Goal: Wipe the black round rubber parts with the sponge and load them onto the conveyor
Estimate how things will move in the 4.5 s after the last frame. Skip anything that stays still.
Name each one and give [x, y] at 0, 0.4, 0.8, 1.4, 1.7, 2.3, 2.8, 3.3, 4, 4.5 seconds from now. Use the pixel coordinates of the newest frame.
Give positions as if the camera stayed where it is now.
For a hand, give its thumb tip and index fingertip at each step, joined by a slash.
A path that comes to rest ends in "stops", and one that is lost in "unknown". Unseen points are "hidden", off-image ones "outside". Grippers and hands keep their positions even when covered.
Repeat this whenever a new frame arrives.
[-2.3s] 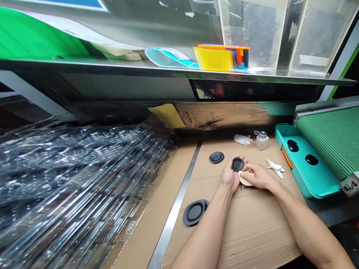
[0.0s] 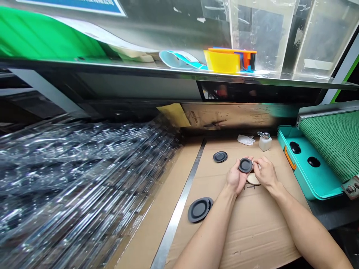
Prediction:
black round rubber part: [246, 165] [247, 167] [243, 165] [244, 166] [245, 168] [250, 173] [248, 171] [251, 173] stops
left hand: [240, 159]/[247, 157] [243, 161]/[251, 158] [238, 158]/[245, 157] [241, 161]/[248, 160] [240, 160]/[251, 164] [248, 159]/[256, 170] [245, 160]/[254, 170] [249, 160]/[257, 172] [252, 160]/[257, 174] [253, 160]/[257, 175]
right hand: [255, 162]/[252, 164] [250, 165]/[246, 166] [261, 158]/[259, 160] [256, 160]/[255, 162] [254, 163]/[251, 162] [254, 168]/[254, 171] [254, 166]/[254, 169] [253, 167]/[253, 170] [255, 167]/[255, 171] [256, 168]/[256, 173]

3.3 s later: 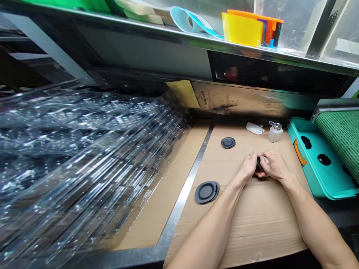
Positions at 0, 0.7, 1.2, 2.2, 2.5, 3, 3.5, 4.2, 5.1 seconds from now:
black round rubber part: [259, 164] [260, 167] [261, 165] [248, 154] [248, 150] [254, 150] [250, 153] [261, 155] [252, 176]
cream round sponge: [269, 172] [269, 172] [269, 172] [263, 169] [269, 147] [255, 154] [272, 146] hidden [265, 154]
left hand: [258, 150]/[266, 163] [262, 151]/[266, 166] [263, 150]/[266, 166] [242, 146]/[255, 149] [242, 145]/[249, 138] [247, 147]/[255, 145] [244, 147]/[251, 146] [265, 156]/[255, 138] [258, 184]/[259, 172]
right hand: [263, 158]/[262, 161] [265, 158]/[264, 162] [265, 159]/[265, 164] [265, 171]/[261, 162] [263, 155]/[265, 146] [252, 157]/[252, 148] [264, 152]/[264, 145] [264, 159]/[261, 154] [261, 157]/[262, 151]

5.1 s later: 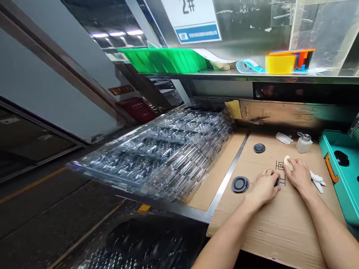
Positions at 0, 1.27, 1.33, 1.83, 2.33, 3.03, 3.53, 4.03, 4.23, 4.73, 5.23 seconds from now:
black round rubber part: [276, 181] [239, 184] stops
black round rubber part: hidden outside outside outside [315, 155] [281, 161] [276, 159] [278, 164] [280, 162] [277, 158] [274, 158]
cream round sponge: [288, 161] [295, 163] [295, 163] [297, 164] [300, 164] [288, 155] [282, 156] [285, 155] [288, 153] [285, 155] [287, 162]
left hand: [281, 190]/[282, 178] [300, 174]/[301, 157] [337, 171]/[337, 155] unknown

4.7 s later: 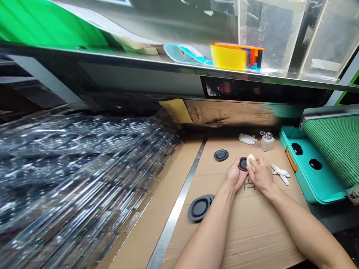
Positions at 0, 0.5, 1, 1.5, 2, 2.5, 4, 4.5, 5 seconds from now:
black round rubber part: [243, 164] [239, 165] [239, 163] [243, 166] [248, 167] [250, 170] [252, 177] [254, 181] [256, 181]
cream round sponge: [250, 160] [254, 166] stops
left hand: [240, 159]/[247, 159] [231, 157]/[240, 154] [232, 157]/[243, 155] [235, 157]/[248, 156] [242, 158]/[253, 159] [248, 160]/[255, 160] [248, 163]/[258, 178] [251, 164]/[258, 183] [253, 164]/[259, 183]
right hand: [249, 170]/[248, 162] [265, 163]/[266, 160] [262, 165]/[265, 163] [256, 164]/[253, 164] [251, 168]/[248, 170] [257, 163]/[255, 164] [256, 171]/[255, 173] [257, 172]/[257, 175] [258, 173]/[257, 176]

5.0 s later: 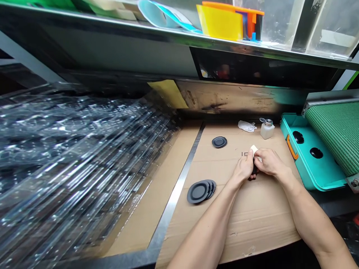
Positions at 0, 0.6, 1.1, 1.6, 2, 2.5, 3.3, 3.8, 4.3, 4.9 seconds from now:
black round rubber part: [255, 167] [245, 158] [243, 155] [250, 160] [252, 159] [254, 160] [254, 160] [249, 159] [252, 162] [252, 164]
small thin swab: hidden [264, 142] [258, 150] [257, 155] [272, 124] [270, 120] [271, 120] [254, 148] [256, 155] hidden
left hand: [252, 150]/[258, 169] [236, 148]/[251, 153] [238, 150]/[251, 150] [246, 150]/[257, 157] [248, 149]/[257, 158] [250, 147]/[258, 157] [250, 147]/[258, 157] [244, 148]/[255, 155] [249, 149]/[256, 161] [250, 150]/[256, 163]
right hand: [257, 159]/[256, 163] [266, 143]/[264, 145] [258, 150]/[256, 151] [255, 155]/[253, 158] [273, 124]/[271, 125] [274, 122]/[273, 123] [274, 120]/[272, 121] [252, 147]/[251, 149] [255, 155]/[254, 157] [255, 156]/[254, 158]

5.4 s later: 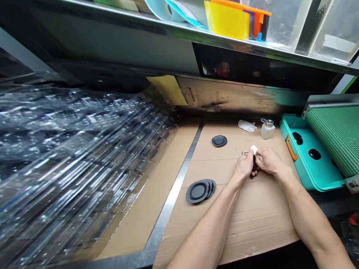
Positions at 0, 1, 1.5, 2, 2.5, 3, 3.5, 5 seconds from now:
black round rubber part: [255, 164] [244, 156] [244, 154] [246, 155] [251, 160] [254, 164] [254, 164] [246, 157]
small thin swab: hidden [268, 153] [255, 154] [268, 153] [257, 154] hidden hidden hidden
left hand: [253, 151]/[258, 165] [241, 150]/[253, 153] [239, 149]/[253, 152] [239, 147]/[251, 152] [247, 148]/[258, 158] [252, 149]/[258, 164] [254, 151]/[258, 164] [241, 149]/[254, 155]
right hand: [258, 157]/[257, 160] [267, 153]/[266, 155] [255, 160]/[254, 154] [267, 155]/[268, 151] [259, 154]/[258, 157] [258, 157]/[258, 162] [258, 158]/[258, 163] [267, 155]/[262, 147]

